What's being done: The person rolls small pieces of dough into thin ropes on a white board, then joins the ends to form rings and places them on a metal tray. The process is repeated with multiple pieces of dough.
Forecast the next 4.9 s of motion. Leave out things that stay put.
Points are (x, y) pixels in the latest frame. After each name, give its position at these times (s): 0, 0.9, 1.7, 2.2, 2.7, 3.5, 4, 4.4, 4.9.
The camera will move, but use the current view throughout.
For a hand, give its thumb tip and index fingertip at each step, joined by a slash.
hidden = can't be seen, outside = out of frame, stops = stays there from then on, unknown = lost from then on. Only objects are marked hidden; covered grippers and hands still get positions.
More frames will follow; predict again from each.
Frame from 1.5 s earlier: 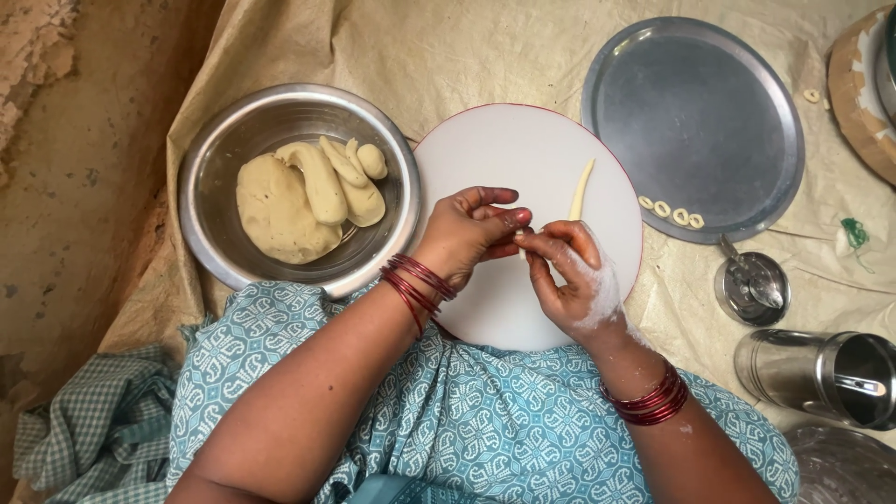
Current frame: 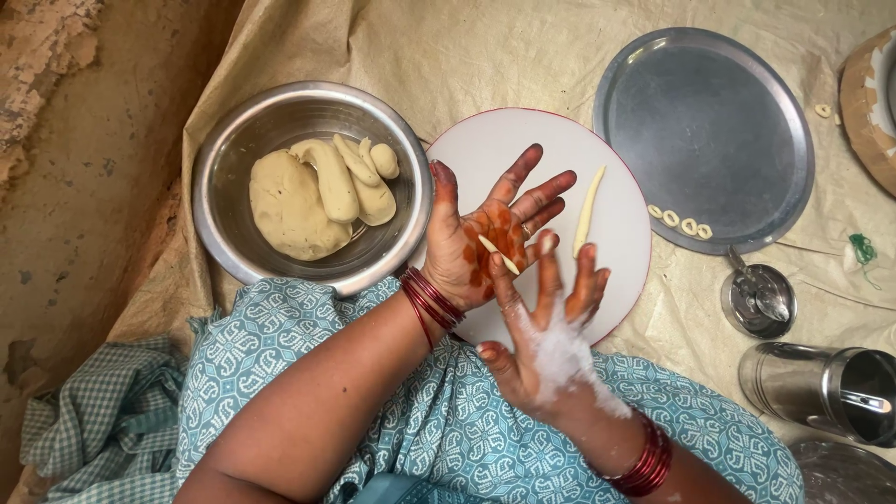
small dough piece shaped into a ring: (498, 253) (496, 258) (508, 254) (516, 252) (528, 264) (547, 282) (586, 233) (581, 233) (582, 243)
left hand: (426, 165)/(537, 153) (456, 184)/(517, 159) (476, 193)/(548, 188) (450, 174)/(561, 167) (462, 176)/(567, 179) (517, 195)/(589, 218) (563, 246)/(571, 218) (555, 223)/(571, 211) (559, 233)/(572, 211)
right hand: (487, 346)/(502, 255) (493, 345)/(513, 265) (526, 333)/(526, 258) (522, 342)/(535, 241) (521, 334)/(531, 232) (557, 272)/(564, 252) (622, 238)/(612, 237) (607, 240)/(594, 239) (609, 247)/(606, 239)

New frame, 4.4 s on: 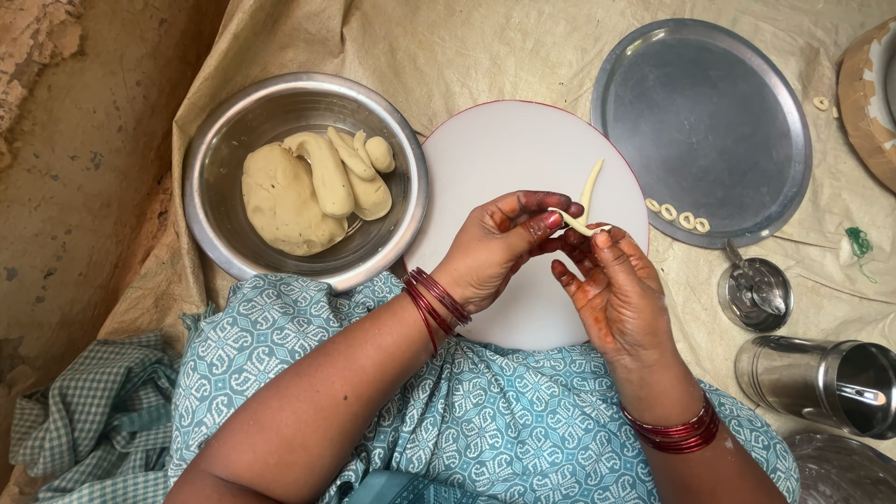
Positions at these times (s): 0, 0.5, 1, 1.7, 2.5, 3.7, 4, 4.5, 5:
small dough piece shaped into a ring: (578, 227) (584, 237) (584, 238) (571, 245) (562, 239) (560, 241) (555, 243) (711, 173) (729, 214)
left hand: (552, 217)/(568, 205) (556, 226)/(570, 205) (554, 229)/(566, 215) (558, 251)/(569, 234) (549, 241)/(549, 235) (543, 222)/(546, 245) (541, 250)/(542, 244) (515, 238)/(510, 219) (494, 257)/(489, 231)
right hand: (604, 234)/(592, 232) (606, 241)/(604, 233) (602, 238)/(599, 226) (587, 244)/(578, 235) (562, 258)/(583, 211) (564, 253)/(589, 203) (555, 257)/(576, 205) (705, 187)/(745, 149) (719, 232)/(752, 207)

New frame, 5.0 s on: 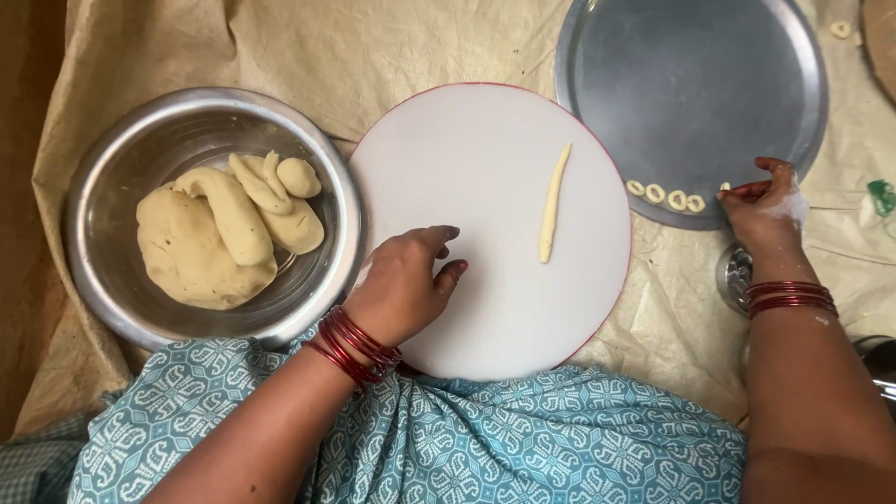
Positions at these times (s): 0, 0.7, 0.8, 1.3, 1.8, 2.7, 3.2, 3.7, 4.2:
small dough piece shaped into a ring: (725, 188) (715, 206) stops
long dough rope: (553, 204) (553, 204) (553, 204) (553, 204) (519, 261) (470, 269) (428, 222) (469, 271) (476, 252)
short dough piece: hidden hidden hidden hidden hidden hidden (510, 240) (569, 253) (569, 253)
left hand: (458, 267)/(451, 236) (463, 270)/(460, 237) (463, 267)/(460, 235) (470, 247)/(464, 219) (494, 259)/(515, 196) (477, 259)/(475, 244) (444, 216)/(444, 203) (474, 211)/(462, 216) (456, 216)/(461, 205)
right hand: (720, 192)/(758, 159) (743, 209)/(763, 166) (743, 206)/(761, 167) (570, 189)/(594, 193) (528, 236)/(528, 227) (493, 258)/(491, 244) (517, 241)/(509, 227) (489, 238)/(471, 241) (489, 254)/(486, 238)

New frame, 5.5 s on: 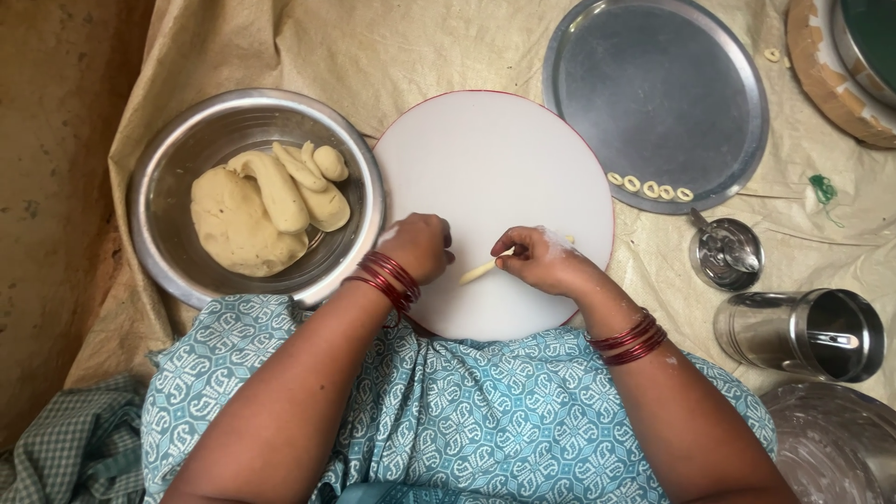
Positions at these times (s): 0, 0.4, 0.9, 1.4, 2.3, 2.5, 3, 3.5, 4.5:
long dough rope: (483, 269) (486, 243) (468, 251) (472, 250) (475, 258) stops
short dough piece: (564, 239) (554, 238) (541, 236) (533, 222) (542, 232) stops
small dough ring: (631, 183) (631, 183) (631, 183) (631, 183) (631, 183) (631, 183) (631, 183) (640, 196) (741, 178)
left hand: (450, 260)/(444, 250) (463, 266)/(456, 252) (454, 271)/(436, 242) (456, 276)/(438, 252) (463, 297)/(449, 266) (464, 297)/(448, 266) (465, 293)/(449, 266) stops
right hand: (498, 263)/(498, 258) (514, 243)/(505, 230) (547, 244)/(549, 231) (542, 229)/(544, 216) (648, 198)/(630, 178) (644, 204)/(631, 183) (641, 204)/(630, 175) (637, 213)/(646, 199) (775, 159)/(770, 147)

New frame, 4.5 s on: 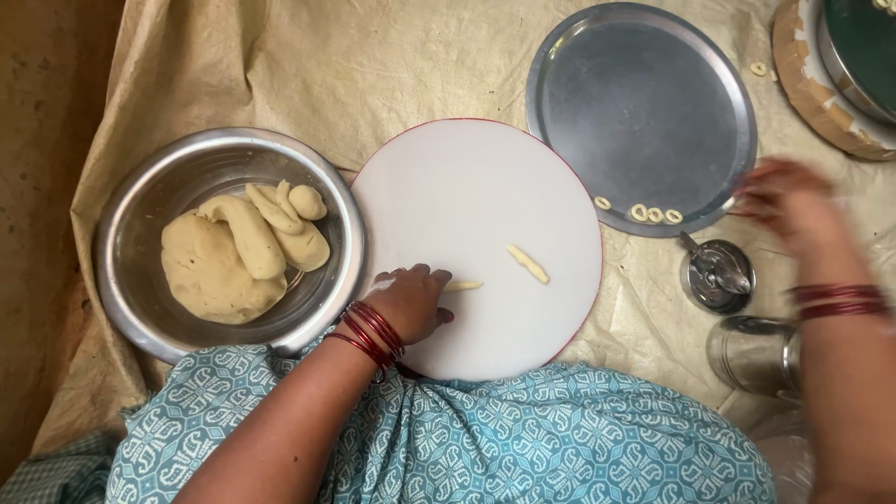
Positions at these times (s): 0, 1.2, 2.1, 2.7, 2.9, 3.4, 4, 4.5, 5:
long dough rope: (461, 284) (453, 277) (474, 265) (474, 266) (474, 267) (474, 268) (488, 208) (462, 252) (445, 201)
left hand: (450, 315)/(440, 279) (423, 256)/(417, 238) (389, 229)/(342, 188) (296, 216)/(240, 176) (291, 212)/(237, 176) (332, 212)/(280, 187) (347, 214)/(301, 195) (353, 215)/(311, 195) (369, 226)/(327, 204)
right hand: (764, 175)/(759, 162) (449, 330)/(469, 275) (445, 314)/(447, 259) (437, 129)/(489, 92) (422, 149)/(456, 99) (439, 314)/(455, 257) (417, 153)/(457, 106) (497, 215)/(523, 178) (465, 141)/(511, 109)

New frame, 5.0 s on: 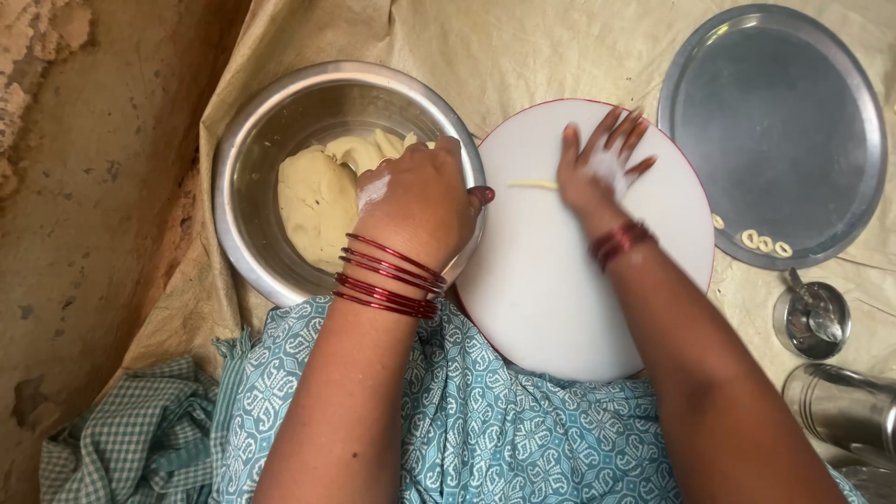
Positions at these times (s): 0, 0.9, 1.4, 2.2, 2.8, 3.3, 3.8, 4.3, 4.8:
long dough rope: (549, 185) (550, 258) (541, 254) (551, 270) (559, 243) (558, 261) (557, 274) (595, 237) (554, 280)
short dough piece: (640, 267) (638, 255) (682, 220) stops
left hand: (484, 198)/(438, 165) (488, 192)/(439, 164) (488, 203)/(444, 173) (499, 199)/(452, 171) (508, 201)/(464, 169) (508, 196)/(467, 164) (512, 194)/(471, 167) (505, 192)/(467, 162) (501, 191)/(460, 163)
right hand: (566, 124)/(622, 99) (638, 260)/(647, 217) (550, 255)/(575, 209) (558, 281)/(573, 223) (524, 200)/(572, 158) (508, 249)/(531, 190) (499, 262)/(531, 210) (514, 166)/(562, 120) (569, 243)/(600, 196)

